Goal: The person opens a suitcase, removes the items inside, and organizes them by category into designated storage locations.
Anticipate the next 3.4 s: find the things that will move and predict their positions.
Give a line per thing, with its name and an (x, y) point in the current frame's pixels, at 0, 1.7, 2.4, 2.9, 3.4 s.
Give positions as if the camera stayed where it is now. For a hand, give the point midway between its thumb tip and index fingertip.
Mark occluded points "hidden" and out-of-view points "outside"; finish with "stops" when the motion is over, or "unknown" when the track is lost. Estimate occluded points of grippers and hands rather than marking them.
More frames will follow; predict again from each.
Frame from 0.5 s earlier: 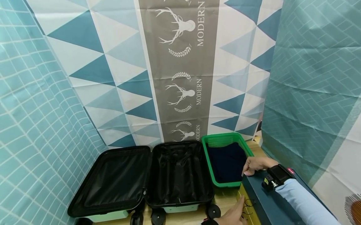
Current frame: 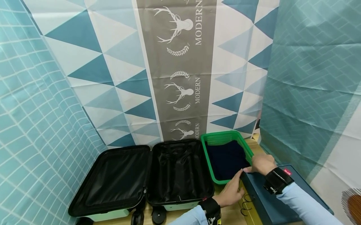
blue and yellow drawer box: (280, 199) (295, 193) (295, 191) (296, 189) hidden
left hand: (241, 181) (231, 191) stops
right hand: (249, 172) (268, 187) (276, 183) (280, 184) unknown

